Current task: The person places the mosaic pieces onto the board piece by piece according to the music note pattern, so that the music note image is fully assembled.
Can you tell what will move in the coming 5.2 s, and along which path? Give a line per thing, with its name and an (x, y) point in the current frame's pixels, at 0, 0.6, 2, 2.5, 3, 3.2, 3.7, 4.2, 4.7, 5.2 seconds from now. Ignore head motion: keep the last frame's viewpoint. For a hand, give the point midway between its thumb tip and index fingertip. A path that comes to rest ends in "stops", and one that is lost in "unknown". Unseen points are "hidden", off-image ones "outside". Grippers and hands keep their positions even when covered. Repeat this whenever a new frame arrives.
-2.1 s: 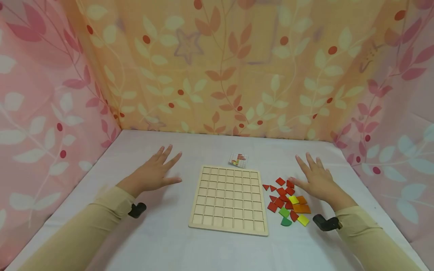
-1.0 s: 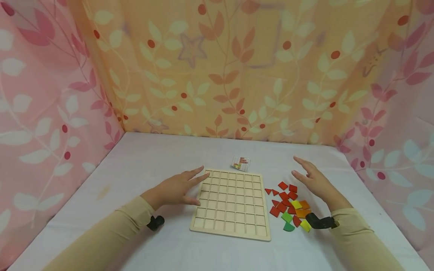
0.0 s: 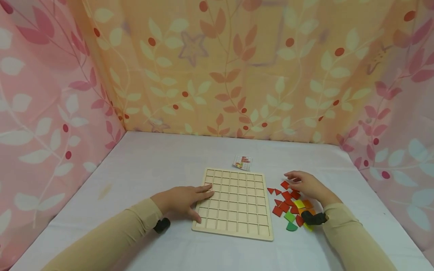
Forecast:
red square tile: (285, 184) (285, 184) (275, 178) (249, 173) (236, 172) (235, 173) stops
right hand: (285, 182) (285, 187) (276, 178) (251, 172) (237, 171) (236, 172) (236, 174) (237, 173) (253, 173) (269, 189)

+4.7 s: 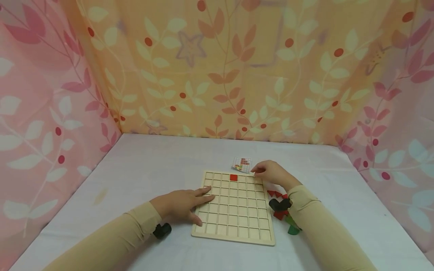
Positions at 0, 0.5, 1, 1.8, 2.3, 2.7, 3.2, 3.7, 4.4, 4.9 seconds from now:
red triangle tile: (271, 193) (271, 193) (272, 193) (266, 183) (249, 178) (242, 178) stops
right hand: (253, 175) (269, 191) (271, 196) (267, 184) (251, 179) (243, 178) (241, 178) (241, 179) (248, 175) (277, 177)

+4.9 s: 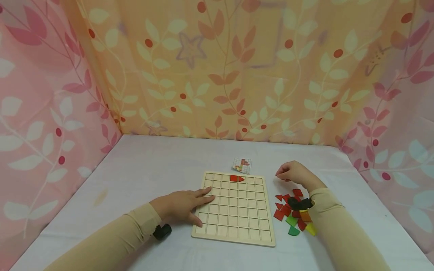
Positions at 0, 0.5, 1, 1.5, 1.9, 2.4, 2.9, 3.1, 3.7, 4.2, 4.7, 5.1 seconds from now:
red square tile: (297, 193) (297, 193) (298, 192) (299, 192) (296, 188) (274, 177) (251, 177) (245, 179) (234, 184) stops
right hand: (277, 177) (292, 187) (299, 195) (301, 195) (298, 189) (276, 177) (253, 176) (246, 178) (236, 183) (235, 184) (236, 184) (244, 181)

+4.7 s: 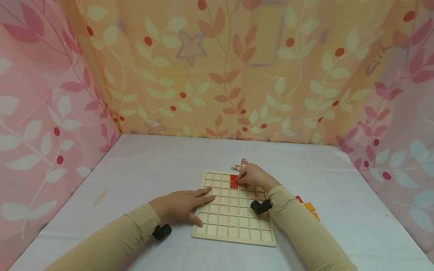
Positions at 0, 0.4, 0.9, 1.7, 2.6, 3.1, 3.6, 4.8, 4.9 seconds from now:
red square tile: (287, 198) (287, 198) (287, 198) (287, 197) (287, 195) (262, 185) (244, 185) stops
right hand: (236, 184) (245, 181) (265, 185) (286, 198) (287, 196) (263, 184) (245, 183) (251, 181) (254, 181)

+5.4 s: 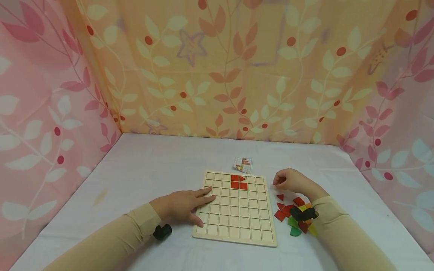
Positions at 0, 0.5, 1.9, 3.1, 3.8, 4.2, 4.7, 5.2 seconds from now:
red triangle tile: (281, 197) (280, 197) (258, 187) (250, 186) stops
right hand: (274, 188) (280, 198) (258, 186) (251, 188) (265, 187) (276, 197) (284, 210) (286, 215)

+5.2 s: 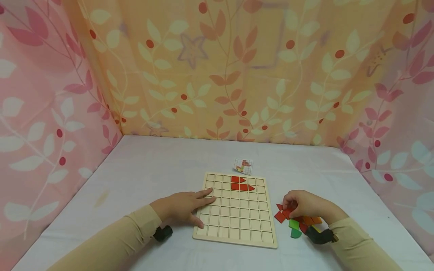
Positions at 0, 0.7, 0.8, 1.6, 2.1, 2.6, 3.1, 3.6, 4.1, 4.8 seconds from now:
red square tile: (287, 213) (286, 206) (283, 202) (249, 191) (238, 192) stops
right hand: (286, 216) (285, 205) (283, 202) (249, 190) (237, 189) (235, 192) (235, 193) (236, 192) (253, 188) (276, 210)

